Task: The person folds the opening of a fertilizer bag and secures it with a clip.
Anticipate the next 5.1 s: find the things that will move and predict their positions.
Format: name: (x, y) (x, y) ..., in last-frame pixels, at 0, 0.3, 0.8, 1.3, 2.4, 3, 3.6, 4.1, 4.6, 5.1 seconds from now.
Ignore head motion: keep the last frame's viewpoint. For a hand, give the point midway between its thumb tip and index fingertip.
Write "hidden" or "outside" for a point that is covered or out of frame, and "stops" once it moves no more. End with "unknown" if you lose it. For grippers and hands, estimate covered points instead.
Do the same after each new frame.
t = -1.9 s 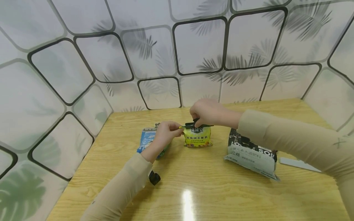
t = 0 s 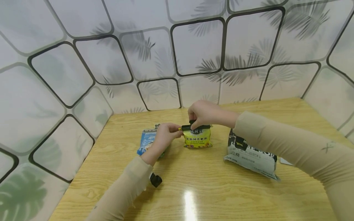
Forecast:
right hand: (192, 127) (192, 128) (192, 128) (192, 128) (198, 130) (202, 129) (205, 129) stops

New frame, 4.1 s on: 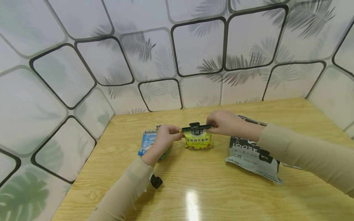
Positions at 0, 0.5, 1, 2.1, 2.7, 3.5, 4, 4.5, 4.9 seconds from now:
small yellow fertilizer bag: (198, 139) (198, 139) (198, 139) (198, 139) (197, 139) (198, 139) (198, 142) (197, 144) (196, 147)

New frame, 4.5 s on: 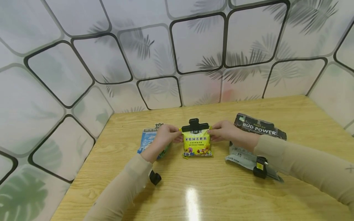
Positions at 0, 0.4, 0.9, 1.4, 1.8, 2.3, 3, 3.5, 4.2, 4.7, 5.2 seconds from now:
right hand: (207, 132) (207, 135) (206, 137) (207, 137) (207, 135) (208, 136) (207, 136) (208, 136) (208, 137) (211, 136) (214, 135)

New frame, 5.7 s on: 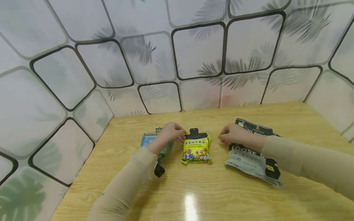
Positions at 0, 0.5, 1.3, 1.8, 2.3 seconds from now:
left hand: (186, 133) (191, 133) (205, 132) (212, 134) (216, 135)
right hand: (219, 138) (222, 137) (231, 133) (238, 135) (244, 136)

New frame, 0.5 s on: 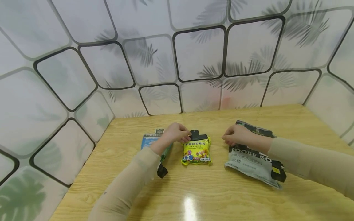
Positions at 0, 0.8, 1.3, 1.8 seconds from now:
left hand: (191, 134) (206, 134) (212, 135) (216, 136)
right hand: (223, 139) (231, 134) (238, 137) (244, 138)

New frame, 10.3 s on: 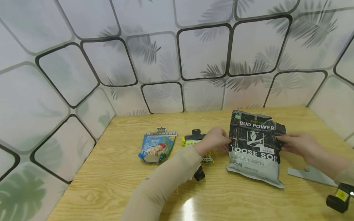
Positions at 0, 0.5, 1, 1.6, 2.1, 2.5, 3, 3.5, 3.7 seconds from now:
black and white Bud Power soil bag: (256, 148) (255, 146) (256, 143) (255, 137) (255, 132) stops
left hand: (230, 144) (230, 142) (231, 139) (230, 136) (231, 132) (230, 132) (230, 132) (228, 133) (227, 135)

